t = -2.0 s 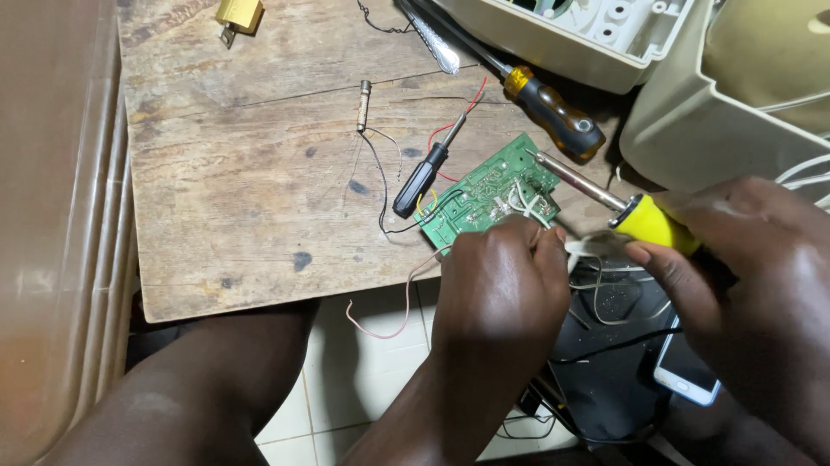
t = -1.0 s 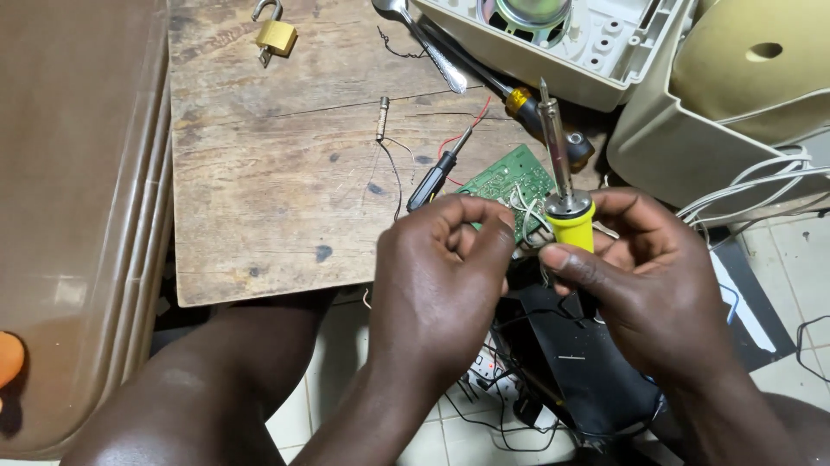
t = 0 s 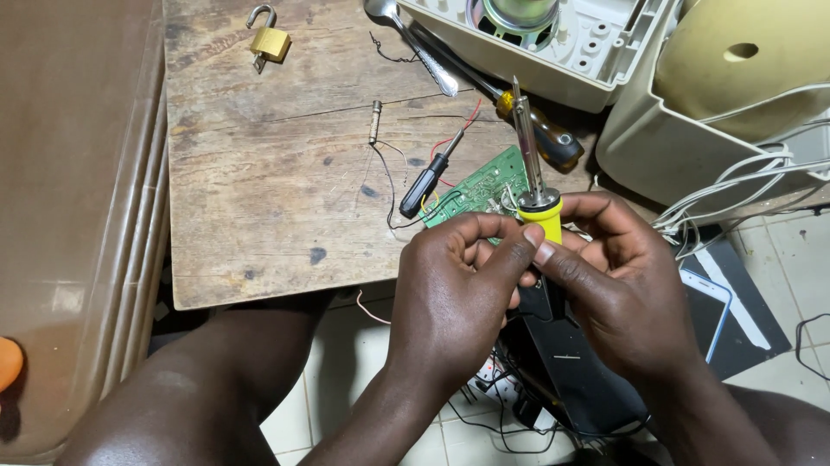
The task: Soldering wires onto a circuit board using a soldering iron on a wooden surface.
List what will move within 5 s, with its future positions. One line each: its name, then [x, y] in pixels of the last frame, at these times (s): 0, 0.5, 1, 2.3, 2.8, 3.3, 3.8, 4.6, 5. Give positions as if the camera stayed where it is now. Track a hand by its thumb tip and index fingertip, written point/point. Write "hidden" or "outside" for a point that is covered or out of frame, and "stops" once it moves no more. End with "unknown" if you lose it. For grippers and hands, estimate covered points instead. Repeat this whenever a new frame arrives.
yellow and black soldering iron: [541, 216] [544, 224] [546, 225] [562, 234] [550, 245] [544, 245] stops
left hand: [537, 230]/[533, 247] [548, 240]/[546, 241] [545, 242]/[546, 242] [433, 255]/[453, 223] [427, 255]/[444, 237] [427, 255]/[445, 230] [430, 255]/[445, 236] [432, 251]/[456, 214] [426, 255]/[452, 219]
right hand: [534, 253]/[545, 219] [538, 255]/[560, 217] [539, 256]/[563, 219] [553, 260]/[568, 231] [552, 269]/[556, 269] [545, 269]/[550, 275] stops

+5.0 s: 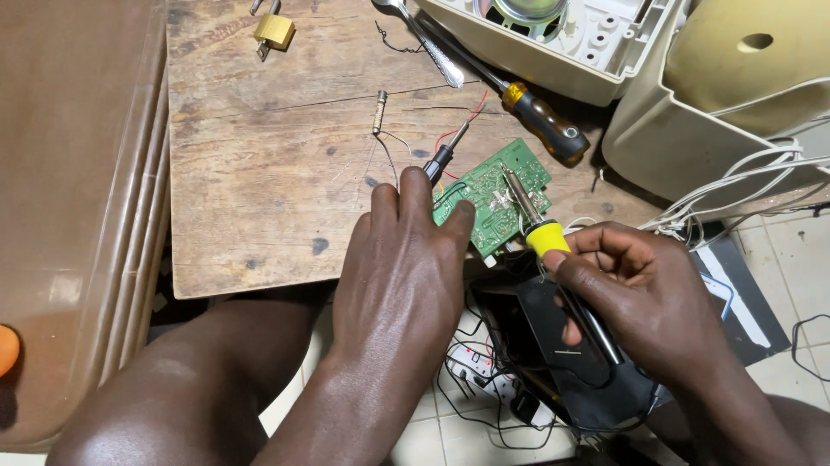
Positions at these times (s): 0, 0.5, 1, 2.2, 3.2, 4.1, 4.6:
yellow and black soldering iron: [546, 237] [546, 237] [572, 221] [575, 204] [581, 206] [574, 219] [569, 216]
left hand: [431, 246]/[458, 210] [429, 245]/[450, 220] [416, 247]/[437, 232] [502, 259]/[473, 155] [501, 253]/[467, 177] [511, 193]/[509, 194] [515, 197]/[512, 207]
right hand: [547, 262]/[552, 269] [551, 258]/[555, 272] [576, 243]/[568, 237] [544, 228]/[574, 204] [543, 225]/[570, 212] [548, 235]/[579, 208] [539, 241]/[576, 219]

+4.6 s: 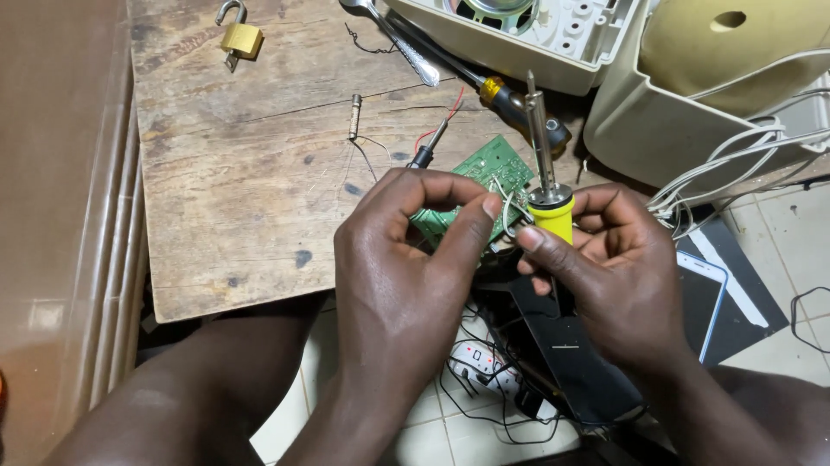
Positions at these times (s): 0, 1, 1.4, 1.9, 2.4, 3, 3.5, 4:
yellow and black soldering iron: [551, 212] [568, 212] [568, 212] [571, 213] [575, 211] [561, 210] [593, 212] [604, 212]
left hand: [488, 200]/[487, 211] [527, 259]/[536, 258] [527, 261]/[535, 255] [535, 262]/[536, 259] [527, 254]/[535, 251] [456, 187]/[444, 176] [444, 192]/[435, 180] [401, 172]/[391, 173]
right hand: [522, 240]/[559, 215] [585, 220]/[536, 202] [590, 221]/[531, 217] [595, 222]/[529, 222] [590, 223]/[536, 214] [559, 233]/[537, 219] [608, 228]/[577, 214] [619, 241]/[584, 213]

